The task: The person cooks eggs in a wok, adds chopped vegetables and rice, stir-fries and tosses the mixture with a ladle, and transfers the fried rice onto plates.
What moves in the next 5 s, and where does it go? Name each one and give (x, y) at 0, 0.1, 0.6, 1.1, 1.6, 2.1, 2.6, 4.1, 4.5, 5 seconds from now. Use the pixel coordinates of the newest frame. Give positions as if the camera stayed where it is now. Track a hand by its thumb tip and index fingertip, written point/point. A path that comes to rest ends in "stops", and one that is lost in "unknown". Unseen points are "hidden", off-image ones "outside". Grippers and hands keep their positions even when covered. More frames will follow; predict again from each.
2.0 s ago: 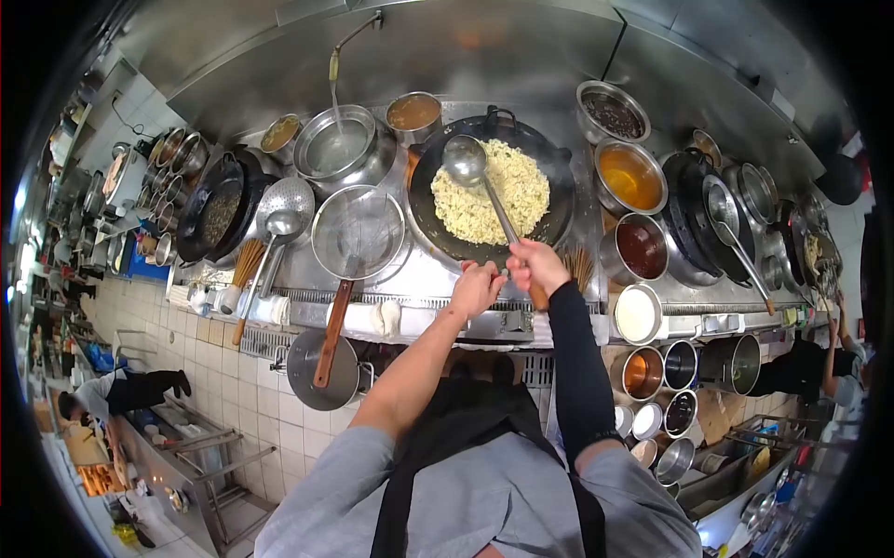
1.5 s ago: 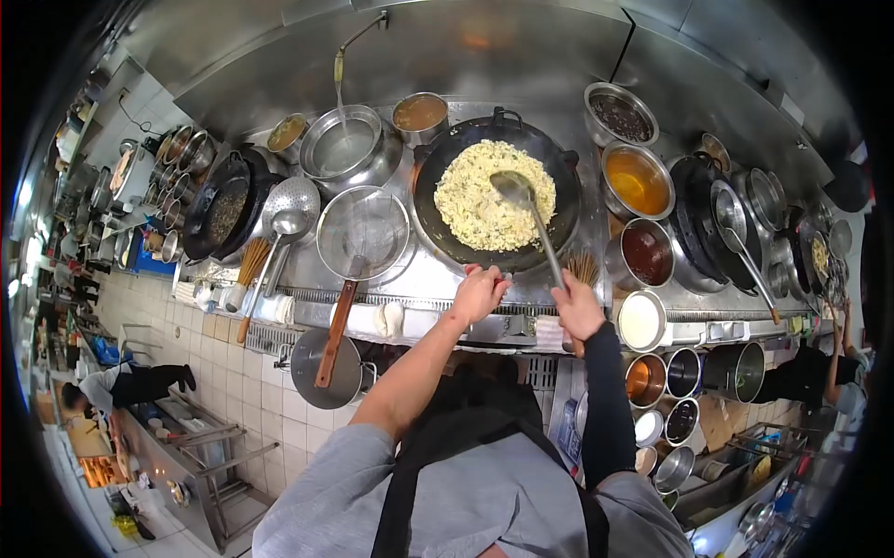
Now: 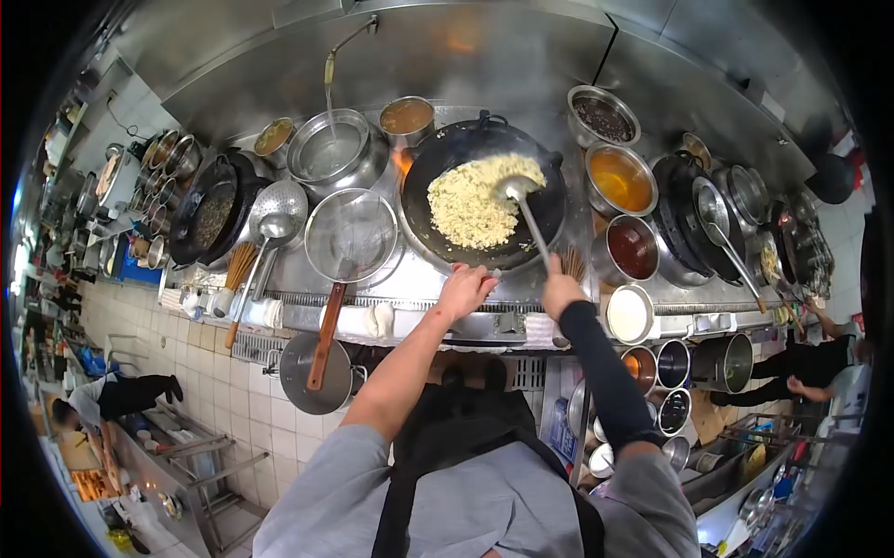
steel ladle with wooden grip: (532, 226) (496, 224) (489, 237) (529, 258) (563, 203) (500, 218) (561, 288) (542, 232) (526, 254) (516, 250)
red cloth pot holder: (487, 280) (488, 282) (491, 292) (495, 302) (487, 280) (484, 278) (480, 284) (488, 278) stops
left hand: (494, 280)/(482, 281) (497, 281)/(484, 283) (496, 278)/(484, 279) (500, 302)/(488, 301) (495, 280)/(484, 280) (489, 280)/(475, 268) (485, 282)/(472, 271) (494, 277)/(485, 282) stops
right hand: (550, 289)/(557, 256) (512, 287)/(518, 255) (509, 293)/(514, 266) (561, 307)/(560, 284) (640, 243)/(631, 217) (520, 283)/(525, 267) (599, 338)/(596, 320) (562, 282)/(568, 261) (550, 292)/(550, 269) (532, 307)/(525, 305)

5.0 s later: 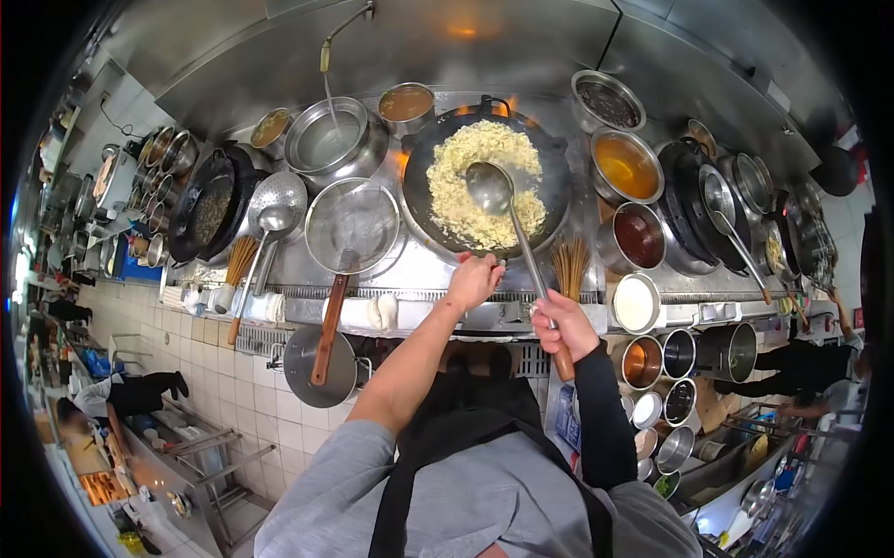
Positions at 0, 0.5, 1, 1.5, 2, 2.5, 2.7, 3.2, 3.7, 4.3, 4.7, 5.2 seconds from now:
black wok: (486, 186) (488, 184) (486, 200) (486, 182) (488, 183) (482, 223) (485, 196) (485, 181) stops
steel ladle with wooden grip: (522, 240) (504, 250) (524, 226) (545, 223) (522, 203) (536, 286) (529, 232) (568, 209) (526, 238) (541, 235) (502, 259) (520, 206)
red cloth pot holder: (496, 269) (492, 267) (469, 298) (493, 265) (493, 269) (477, 283) (472, 288) (488, 271) (465, 282) (485, 320) stops
rolled white cloth: (384, 311) (384, 311) (384, 311) (384, 311) (384, 311) (384, 311) (384, 311) (384, 311) (384, 311) (385, 309) (386, 308) (466, 271)
egg fried rice: (483, 183) (491, 185) (490, 176) (484, 192) (485, 189) (486, 226) (490, 185) (484, 194) (483, 193) (491, 190) (501, 185) (498, 182)
left hand: (501, 266)/(491, 271) (501, 267)/(489, 270) (504, 311)/(494, 312) (498, 267)/(488, 272) (500, 267)/(490, 273) (508, 279)/(494, 285) (506, 300)/(496, 300) (493, 279)/(489, 269) (463, 291)/(461, 282) (404, 303)/(369, 296) (387, 299)/(383, 304) (472, 248)/(477, 265)
right hand: (539, 299)/(532, 297) (533, 304)/(535, 271) (546, 286)/(551, 254) (565, 276)/(569, 250) (539, 253)/(544, 231) (595, 339)/(579, 314) (561, 287)/(561, 264) (603, 253)/(607, 243) (553, 308)/(551, 283) (562, 282)/(559, 250) (542, 314)/(537, 280) (539, 262)/(539, 231)

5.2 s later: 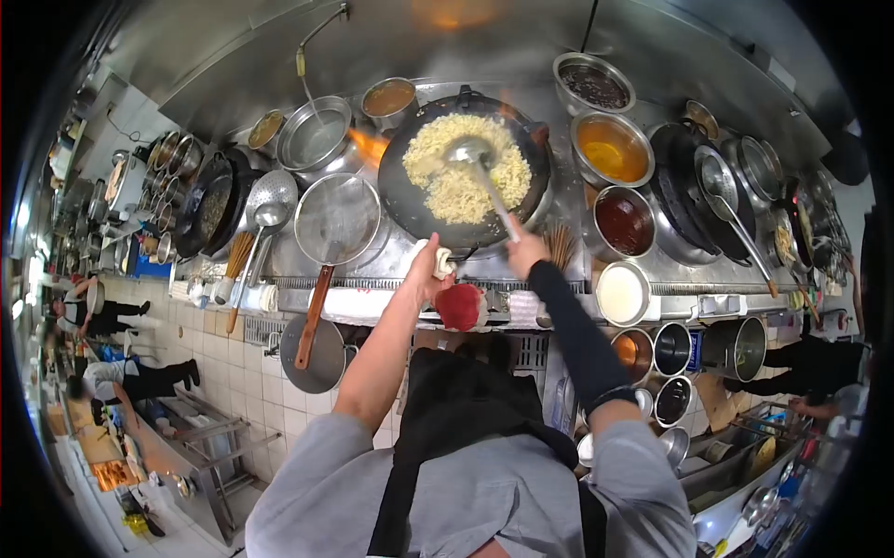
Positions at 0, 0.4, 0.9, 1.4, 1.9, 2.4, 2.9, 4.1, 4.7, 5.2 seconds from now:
black wok: (464, 172) (449, 214) (442, 219) (441, 206) (450, 236) (461, 261) (480, 487) (435, 507) (438, 527) (411, 485)
steel ladle with wooden grip: (492, 193) (476, 279) (477, 263) (513, 247) (458, 299) (470, 394) outside outside outside (363, 511)
rolled white cloth: (434, 259) (426, 283) (412, 292) (385, 284) (392, 318) (375, 340) (384, 486) (354, 488) (346, 505) (331, 465)
egg fried rice: (467, 170) (449, 208) (439, 205) (433, 194) (458, 241) (463, 281) (478, 506) (417, 530) (425, 554) (401, 504)
left hand: (441, 237)/(446, 253) (439, 266)/(442, 269) (427, 284)/(430, 287) (402, 287)/(404, 286) (408, 313)/(409, 315) (389, 340)/(388, 336) (389, 480)/(391, 481) (362, 482)/(360, 481) (352, 500)/(355, 499) (337, 463)/(338, 462)
right hand: (513, 249)/(512, 218) (518, 346)/(513, 310) (514, 330)/(522, 296) (544, 324)/(547, 299) (468, 327)/(459, 324) (448, 441)/(451, 425) outside outside outside (345, 517)/(346, 508)

